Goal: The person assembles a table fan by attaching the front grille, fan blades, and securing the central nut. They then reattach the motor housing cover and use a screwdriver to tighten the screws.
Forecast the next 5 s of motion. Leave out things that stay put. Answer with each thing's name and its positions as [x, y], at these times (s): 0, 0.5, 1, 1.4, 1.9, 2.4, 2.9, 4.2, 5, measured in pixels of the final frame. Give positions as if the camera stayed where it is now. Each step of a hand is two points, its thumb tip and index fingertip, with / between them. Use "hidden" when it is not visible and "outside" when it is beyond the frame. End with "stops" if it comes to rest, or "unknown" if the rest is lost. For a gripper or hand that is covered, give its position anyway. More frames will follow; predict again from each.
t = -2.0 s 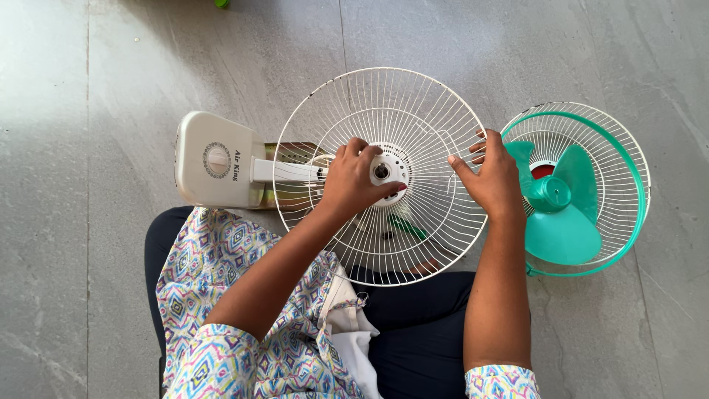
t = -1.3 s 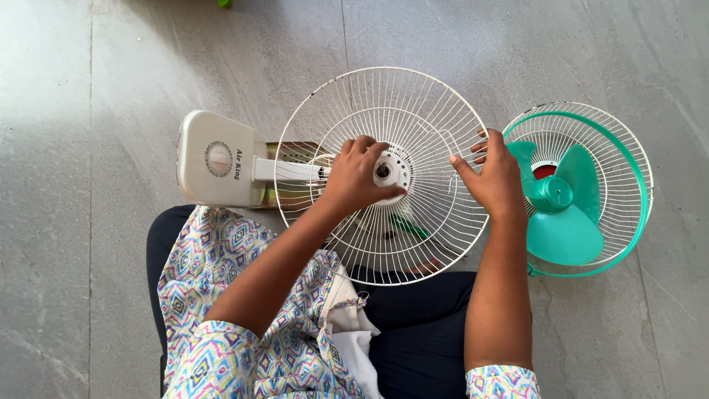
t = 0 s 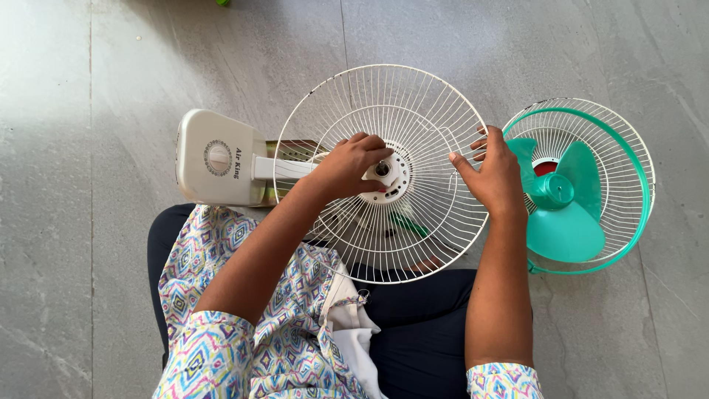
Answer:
left hand: [385, 192]/[391, 153] [396, 184]/[379, 149] [386, 192]/[400, 154] [400, 186]/[376, 149] [383, 192]/[399, 154] [396, 188]/[382, 150] [390, 193]/[394, 148] [394, 196]/[399, 151] [391, 193]/[389, 152]

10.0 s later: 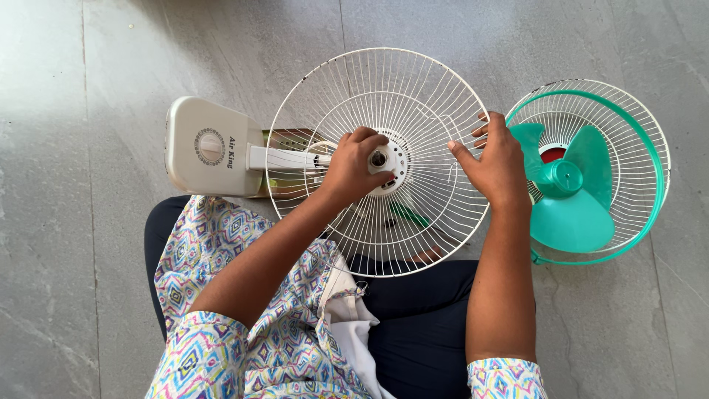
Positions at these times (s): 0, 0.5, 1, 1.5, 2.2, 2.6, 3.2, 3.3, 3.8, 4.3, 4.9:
left hand: [390, 179]/[386, 142] [382, 181]/[398, 149] [399, 174]/[377, 139] [394, 177]/[376, 142] [382, 186]/[392, 149] [400, 175]/[380, 138] [391, 180]/[399, 147] [390, 181]/[400, 145] [389, 182]/[402, 145] [401, 174]/[377, 140] [400, 174]/[373, 151]

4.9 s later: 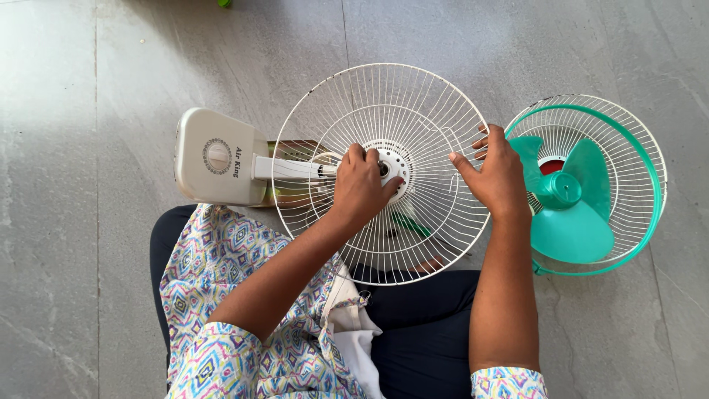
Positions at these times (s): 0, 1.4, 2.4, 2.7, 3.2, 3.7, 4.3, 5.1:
left hand: [400, 182]/[373, 160] [394, 189]/[389, 157] [386, 193]/[399, 164] [383, 195]/[402, 166] [395, 186]/[384, 147] [386, 184]/[388, 146] [385, 185]/[394, 143] [316, 195]/[298, 157]
right hand: [449, 156]/[485, 130] [450, 158]/[484, 134] [453, 161]/[484, 138] [453, 161]/[484, 137] [454, 152]/[485, 134] [452, 154]/[483, 135] [464, 151]/[484, 139] [572, 227]/[596, 250]

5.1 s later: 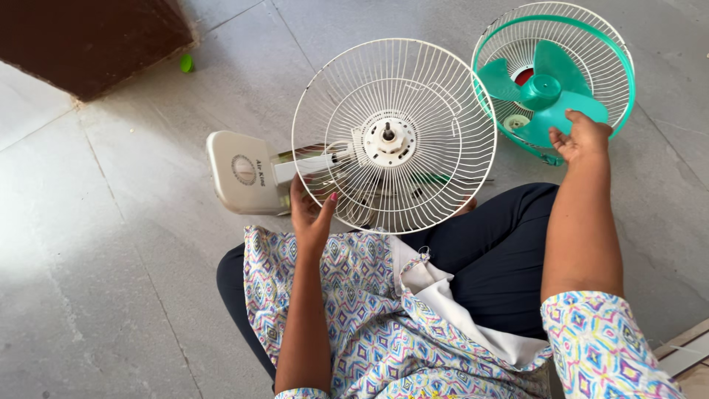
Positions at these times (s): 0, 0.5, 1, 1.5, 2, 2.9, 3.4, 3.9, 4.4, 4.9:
green three-blade fan propeller: [541, 91] [540, 92] [536, 86] [532, 78] [528, 73] [615, 54] [415, 110] [387, 118] [380, 116] [377, 124]
left hand: [333, 196]/[301, 173] [335, 207]/[306, 174] [336, 206]/[305, 173] [336, 206]/[302, 172] [332, 207]/[297, 174] [337, 198]/[306, 174] [317, 201]/[305, 176] [344, 199]/[323, 171] [349, 201]/[335, 176] [374, 218]/[362, 186]
right hand: [569, 115]/[600, 124] [560, 118]/[572, 125] [552, 122]/[574, 132] [543, 115]/[589, 116] [563, 106]/[594, 118] [692, 114]/[678, 91] [519, 86]/[507, 85] [478, 89]/[469, 93] [447, 102]/[472, 73] [431, 117]/[448, 78]

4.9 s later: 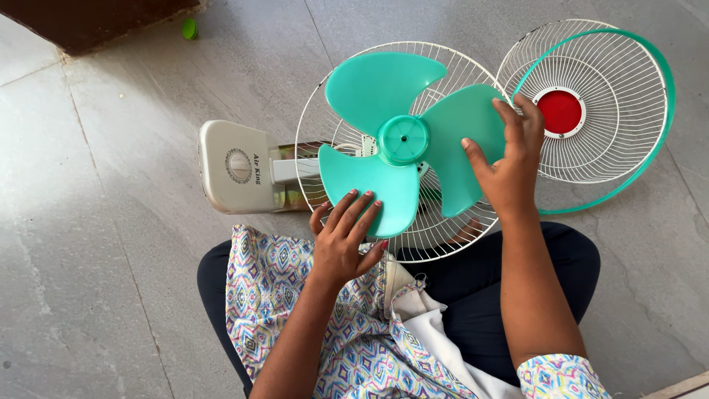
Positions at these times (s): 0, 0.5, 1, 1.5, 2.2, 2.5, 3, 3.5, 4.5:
left hand: [382, 239]/[376, 204] [387, 242]/[379, 198] [378, 223]/[353, 173] [410, 184]/[375, 140] [430, 166]/[393, 123] [431, 170]/[398, 121] [437, 167]/[393, 121] [432, 165]/[398, 131] [435, 170]/[403, 127]
right hand: [463, 142]/[491, 105] [441, 164]/[465, 110] [469, 150]/[491, 134] [439, 190]/[450, 193] [470, 163]/[505, 127] [487, 154]/[519, 117] [471, 166]/[513, 122] [477, 167]/[513, 120] [451, 179]/[497, 125]

